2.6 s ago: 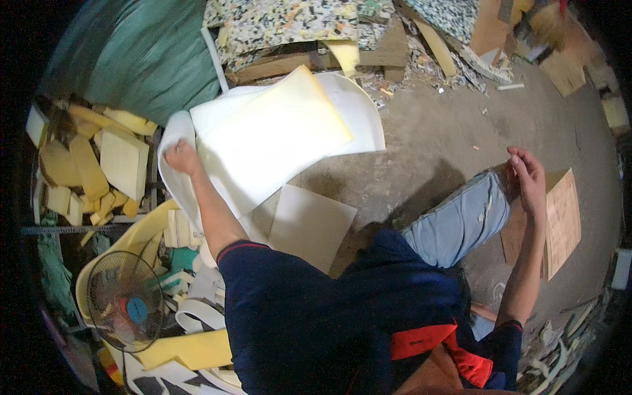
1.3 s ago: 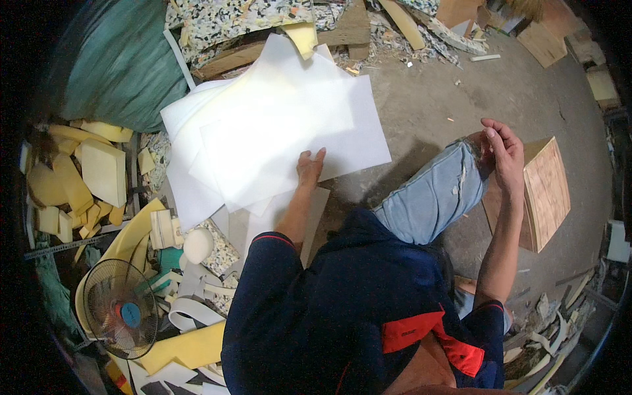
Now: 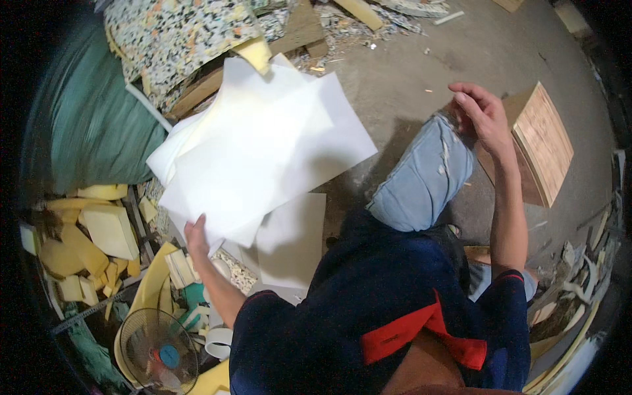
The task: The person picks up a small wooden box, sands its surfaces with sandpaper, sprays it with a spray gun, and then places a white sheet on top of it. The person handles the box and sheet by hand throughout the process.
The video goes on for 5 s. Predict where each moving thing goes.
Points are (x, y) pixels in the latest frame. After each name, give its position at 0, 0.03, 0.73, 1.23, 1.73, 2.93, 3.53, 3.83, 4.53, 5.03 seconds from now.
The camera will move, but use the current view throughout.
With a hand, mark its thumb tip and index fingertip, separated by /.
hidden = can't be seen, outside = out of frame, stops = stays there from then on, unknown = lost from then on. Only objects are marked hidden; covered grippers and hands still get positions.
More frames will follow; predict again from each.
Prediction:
white foam sheet: (265, 163) (263, 164) (254, 205) outside outside (525, 181) (512, 185) (507, 186) (521, 170) (522, 169)
left hand: (205, 217)/(203, 217) (201, 222)/(197, 221) (165, 199)/(162, 193) unknown
right hand: (458, 95)/(450, 90) (459, 95)/(450, 90) (457, 94)/(448, 87) (406, 113)/(338, 157) (501, 64)/(428, 31) (554, 234)/(555, 223) (535, 231)/(535, 226) (533, 225)/(531, 222) (538, 214)/(537, 214) (538, 210)/(535, 211)

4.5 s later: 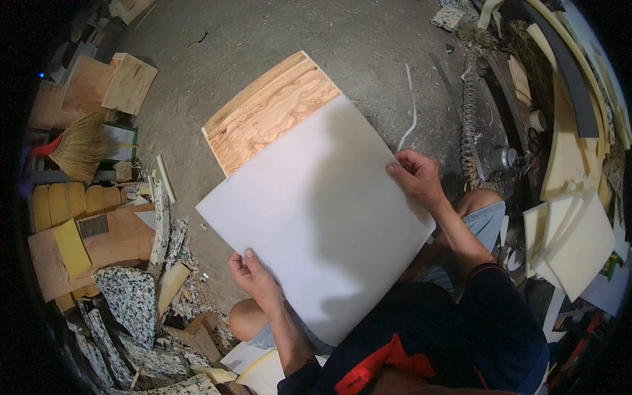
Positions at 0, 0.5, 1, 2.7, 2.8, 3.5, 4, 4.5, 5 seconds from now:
white foam sheet: (321, 217) (321, 205) (321, 202) (324, 205) (325, 205) (318, 209) (315, 219) (312, 221) (319, 219)
left hand: (248, 252)/(245, 248) (243, 244)/(240, 242) (236, 242)/(234, 240) (234, 237)/(233, 236) (234, 237)/(234, 236) (239, 237)/(235, 235) (247, 225)/(246, 225) (224, 198)/(227, 200) (231, 199)/(237, 205)
right hand: (390, 167)/(390, 164) (385, 162)/(385, 160) (380, 162)/(381, 159) (379, 162)/(382, 163) (378, 161)/(381, 163) (351, 159)/(370, 121) (318, 144)/(333, 97) (321, 142)/(334, 97) (321, 139)/(334, 96)

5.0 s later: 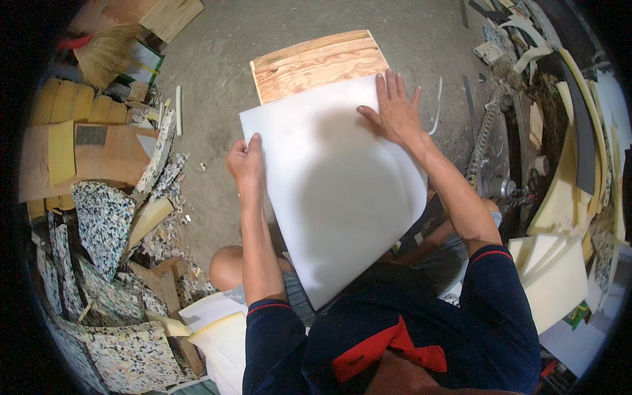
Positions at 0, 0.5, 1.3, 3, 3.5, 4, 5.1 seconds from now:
white foam sheet: (336, 180) (338, 183) (337, 174) (347, 174) (366, 89) (380, 254) (357, 201)
left hand: (256, 136)/(259, 144) (260, 136)/(265, 144) (250, 136)/(262, 136) (261, 200)/(261, 198) (144, 35)/(159, 28) (183, 265)/(181, 241) (276, 285)/(272, 277)
right hand: (360, 109)/(383, 77) (356, 107)/(382, 76) (399, 89)/(417, 86) (425, 190)/(418, 184) (526, 85)/(527, 100) (493, 252)/(482, 230) (413, 275)/(408, 265)

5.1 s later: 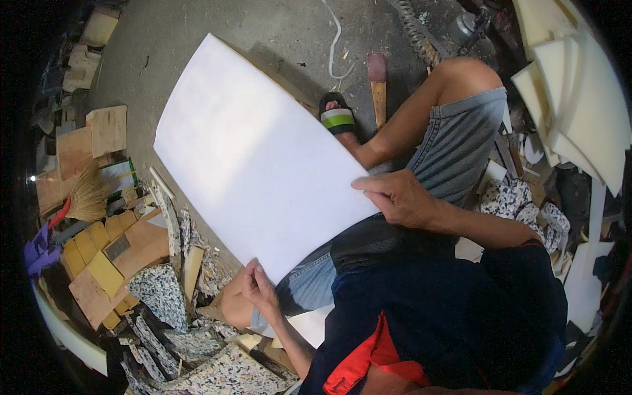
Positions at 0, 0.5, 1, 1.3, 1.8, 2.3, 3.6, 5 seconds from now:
white foam sheet: (262, 158) (257, 159) (253, 159) (256, 155) (241, 137) (245, 137) (254, 149) (262, 163)
left hand: (258, 268)/(255, 262) (259, 267)/(256, 261) (255, 273)/(252, 266) (259, 264)/(259, 260) (177, 133)/(167, 116) (214, 59)/(206, 45) (292, 114)/(289, 82) (242, 221)/(248, 222)
right hand: (371, 193)/(358, 185) (369, 194)/(357, 171) (288, 126)/(297, 140) (310, 153)/(314, 157) (310, 167)/(315, 173) (317, 164)/(321, 173) (326, 162)/(329, 168) (341, 145)/(337, 144)

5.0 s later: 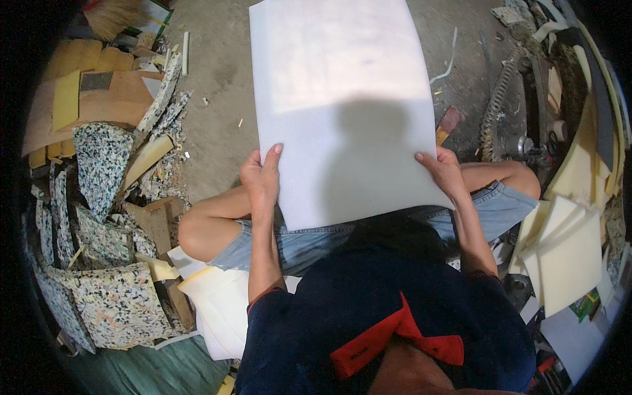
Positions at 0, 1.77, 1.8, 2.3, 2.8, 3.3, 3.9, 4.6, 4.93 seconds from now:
white foam sheet: (346, 114) (330, 83) (328, 82) (339, 87) (353, 87) (355, 97) (344, 84) (342, 67) (336, 24)
left hand: (277, 146)/(277, 151) (299, 171)/(297, 171) (299, 171)/(297, 171) (296, 168)/(293, 164) (265, 141)/(238, 129) (250, 102)/(260, 106) (283, 134)/(271, 127) (287, 112)/(276, 101) (268, 47)/(262, 47)
right hand: (418, 155)/(412, 151) (246, 15)/outside (253, 12)/outside (379, 25)/(408, 11) (357, 85)/(381, 50) (438, 77)/(415, 81) (389, 124)/(397, 122) (393, 105)/(401, 94) (403, 28)/(407, 31)

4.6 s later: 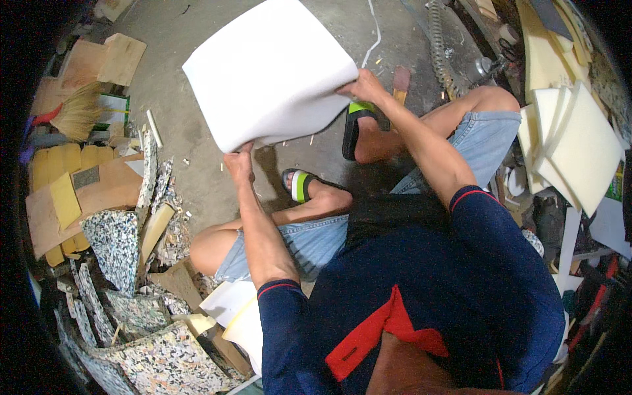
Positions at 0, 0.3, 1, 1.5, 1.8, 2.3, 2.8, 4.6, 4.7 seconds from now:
white foam sheet: (272, 79) (247, 48) (240, 18) (251, 27) outside outside outside outside outside
small wooden box: hidden (279, 75) (252, 13) (304, 19) (304, 19) (290, 44) (356, 35) (336, 35) (338, 34)
left hand: (250, 138)/(238, 134) (209, 92)/(207, 95) (178, 71)/(191, 79) (158, 65)/(174, 62) (210, 3)/(201, 1) (255, 8)/outside (287, 46)/(271, 26) (276, 44)/(257, 21) (274, 44)/(256, 20)
right hand: (336, 90)/(341, 78) (306, 22)/(315, 23) outside/(304, 11) (346, 58)/(345, 65) (349, 80)/(353, 77) (411, 59)/(418, 67) (454, 136)/(458, 138) (464, 148)/(468, 143) (462, 149)/(466, 141)

